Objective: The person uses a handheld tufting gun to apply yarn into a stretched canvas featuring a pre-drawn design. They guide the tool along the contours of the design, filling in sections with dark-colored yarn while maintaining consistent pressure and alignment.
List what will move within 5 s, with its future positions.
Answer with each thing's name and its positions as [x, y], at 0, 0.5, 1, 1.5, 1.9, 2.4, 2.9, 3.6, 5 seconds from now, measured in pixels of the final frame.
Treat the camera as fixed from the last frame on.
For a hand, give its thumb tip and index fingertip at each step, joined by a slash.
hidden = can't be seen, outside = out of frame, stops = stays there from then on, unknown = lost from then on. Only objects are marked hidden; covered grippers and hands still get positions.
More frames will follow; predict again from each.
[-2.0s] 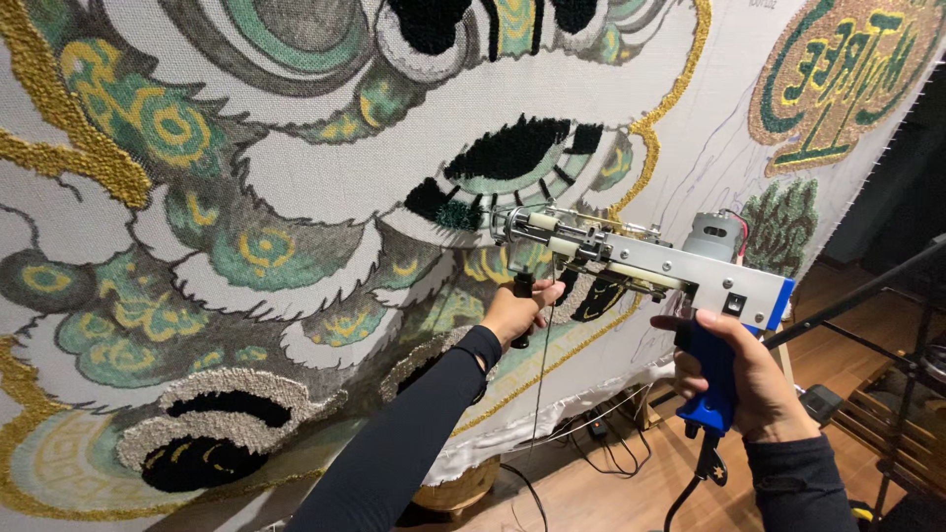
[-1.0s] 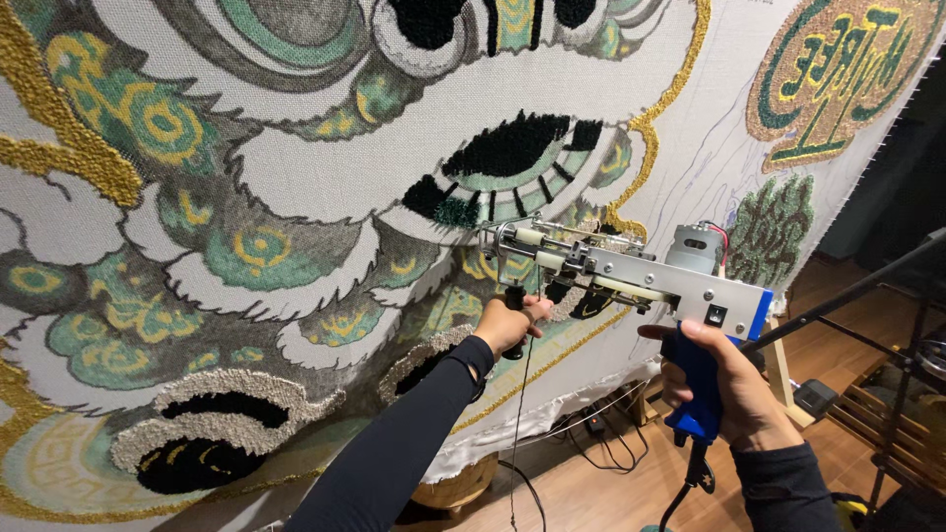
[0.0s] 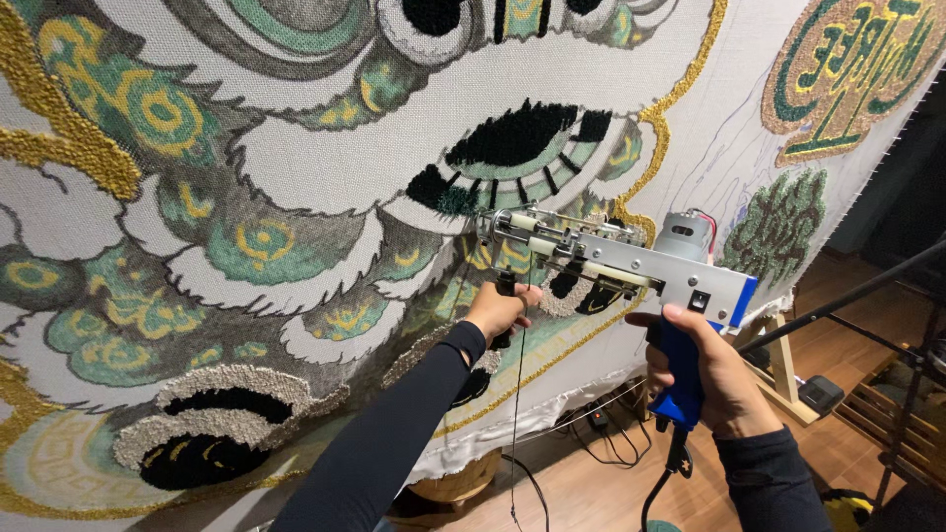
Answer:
silver and blue tufting gun: [633, 265] [593, 256] [588, 244] [592, 240] [594, 231] [599, 230] [604, 232] [662, 252] [644, 270]
left hand: [540, 293]/[533, 299] [479, 267]/[466, 278] [467, 251]/[450, 249] [469, 248]/[449, 250] [470, 243]/[448, 242] [475, 240]/[454, 237] [480, 245]/[460, 244] [561, 269]/[559, 270] [545, 289]/[543, 291]
right hand: [670, 309]/[661, 340] [610, 306]/[603, 317] [602, 290]/[595, 312] [604, 287]/[596, 312] [607, 278]/[592, 300] [611, 275]/[601, 301] [620, 281]/[597, 304] [714, 305]/[657, 313] [684, 317]/[637, 330]

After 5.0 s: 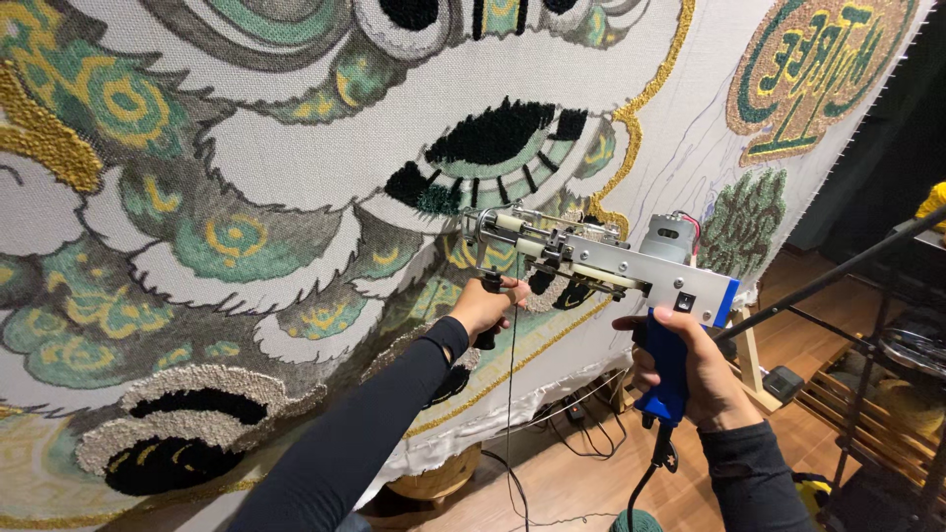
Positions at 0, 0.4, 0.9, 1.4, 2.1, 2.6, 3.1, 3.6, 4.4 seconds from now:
silver and blue tufting gun: [621, 267] [606, 258] [569, 253] [572, 250] [579, 241] [583, 236] [586, 236] [600, 240] [661, 262]
left hand: [525, 288]/[523, 290] [516, 283]/[511, 283] [474, 268]/[470, 278] [469, 260]/[462, 273] [469, 253]/[463, 267] [475, 245]/[465, 265] [480, 244]/[469, 259] [505, 250]/[494, 252] [557, 263]/[557, 262]
right hand: [660, 312]/[615, 326] [641, 302]/[602, 318] [584, 298]/[571, 319] [589, 294]/[574, 318] [599, 287]/[573, 310] [607, 283]/[579, 307] [608, 282]/[587, 309] [629, 286]/[594, 306] [714, 311]/[656, 323]

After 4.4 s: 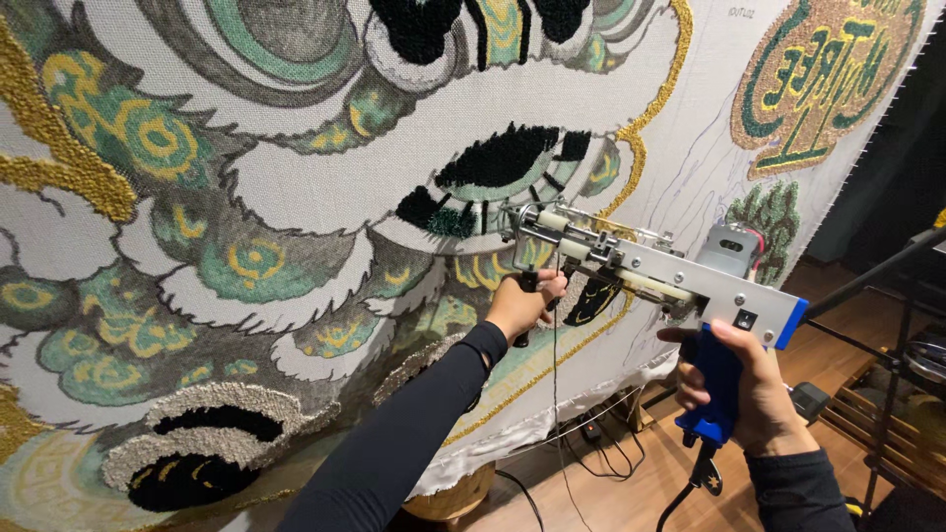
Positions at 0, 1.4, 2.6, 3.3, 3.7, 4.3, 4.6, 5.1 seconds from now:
silver and blue tufting gun: [665, 276] [618, 277] [578, 262] [582, 261] [586, 258] [590, 255] [591, 258] [648, 276]
left hand: [563, 278]/[563, 278] [527, 295]/[525, 294] [482, 271]/[478, 286] [482, 269]/[474, 290] [487, 265]/[479, 284] [490, 262]/[481, 278] [497, 265]/[485, 286] [557, 283]/[554, 277]
right hand: [718, 324]/[662, 337] [657, 321]/[615, 339] [596, 305]/[576, 331] [602, 302]/[582, 330] [608, 298]/[585, 327] [615, 300]/[585, 325] [617, 302]/[588, 326] [699, 323]/[653, 338]

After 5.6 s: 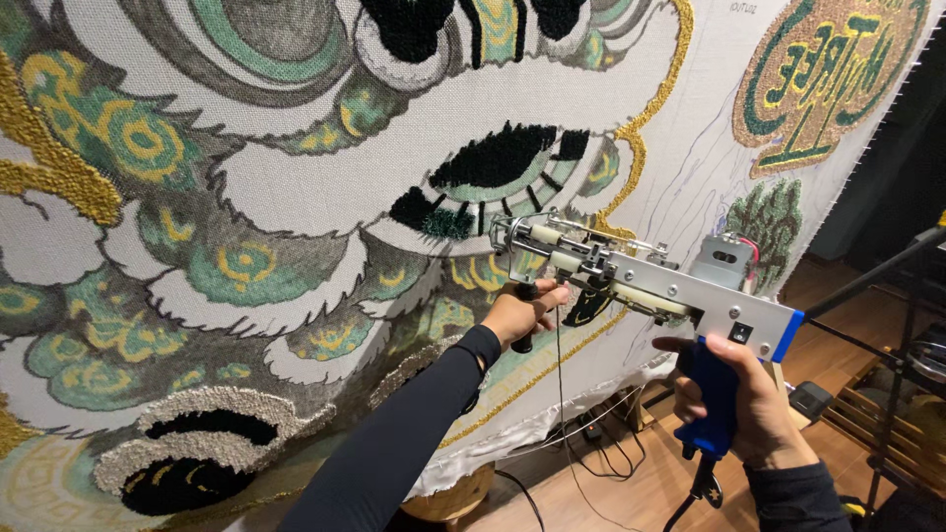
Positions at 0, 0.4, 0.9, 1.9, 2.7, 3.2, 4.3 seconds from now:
silver and blue tufting gun: [662, 285] [633, 291] [622, 288] [570, 268] [571, 259] [575, 252] [675, 273]
left hand: [562, 292]/[562, 291] [544, 304]/[546, 310] [534, 302]/[534, 310] [477, 275]/[471, 295] [480, 265]/[473, 288] [484, 258]/[476, 284] [568, 286]/[565, 289]
right hand: [713, 342]/[661, 346] [680, 339]/[640, 355] [663, 333]/[614, 344] [582, 312]/[571, 337] [590, 302]/[572, 332] [596, 297]/[575, 324] [732, 329]/[680, 338]

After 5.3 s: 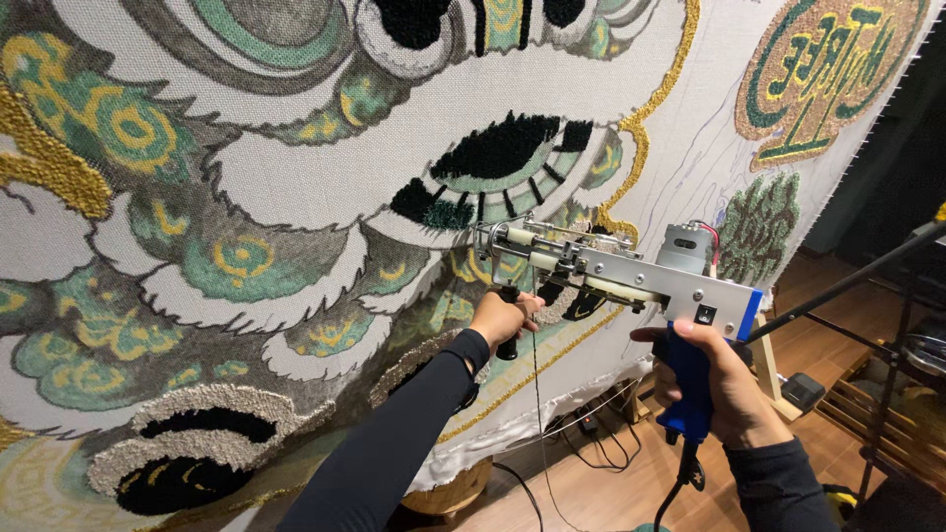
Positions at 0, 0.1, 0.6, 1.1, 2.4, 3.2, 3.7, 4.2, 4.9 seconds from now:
silver and blue tufting gun: [636, 276] [631, 275] [594, 265] [581, 258] [649, 286] [640, 288] [623, 280] [602, 267] [586, 261]
left hand: [539, 302]/[538, 309] [537, 301]/[536, 305] [503, 272]/[505, 276] [491, 265]/[487, 278] [551, 295]/[557, 296] [547, 304]/[549, 305] [535, 297]/[536, 301] [520, 290]/[519, 293] [501, 267]/[499, 277]
right hand: [682, 326]/[635, 339] [676, 324]/[627, 337] [610, 314]/[594, 328] [598, 303]/[579, 327] [700, 342]/[651, 350] [686, 339]/[647, 354] [665, 327]/[617, 339] [633, 316]/[602, 331] [604, 307]/[591, 327]

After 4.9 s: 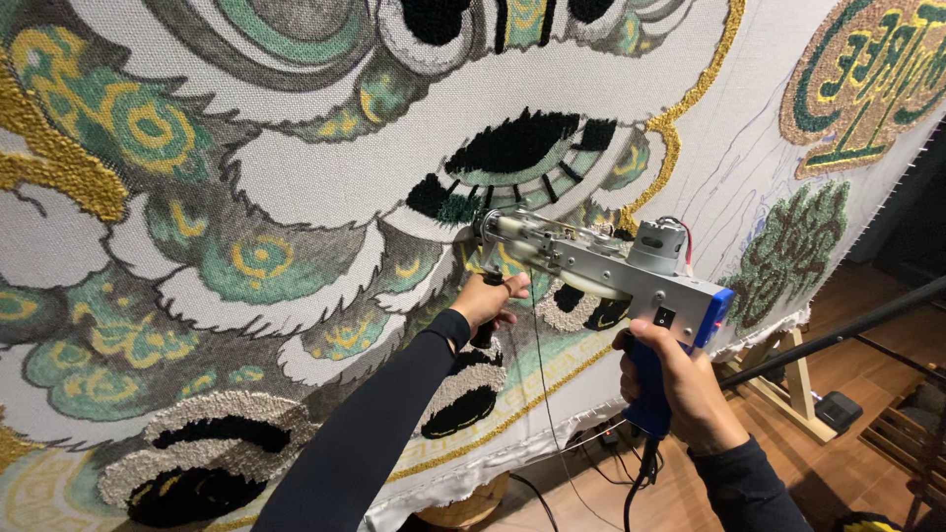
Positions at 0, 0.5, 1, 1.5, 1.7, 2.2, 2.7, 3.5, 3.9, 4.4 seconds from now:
silver and blue tufting gun: [616, 275] [621, 268] [626, 266] [631, 266] [637, 270] [685, 282] [697, 289] [668, 291] [648, 283] [616, 282]
left hand: [524, 277]/[522, 287] [527, 268]/[524, 283] [530, 259]/[534, 272] [532, 261]/[534, 272] [539, 269]/[533, 272] [576, 284]/[580, 287] [585, 301]/[582, 299] [565, 315]/[560, 317] [555, 306]/[550, 307] [516, 289]/[514, 298]
right hand: [638, 327]/[622, 347] [644, 320]/[629, 343] [656, 317]/[627, 342] [660, 315]/[634, 343] [667, 322]/[645, 350] [747, 341]/[717, 372] [762, 349]/[707, 361] [722, 348]/[703, 382] [691, 337]/[669, 365] [640, 340]/[631, 357]

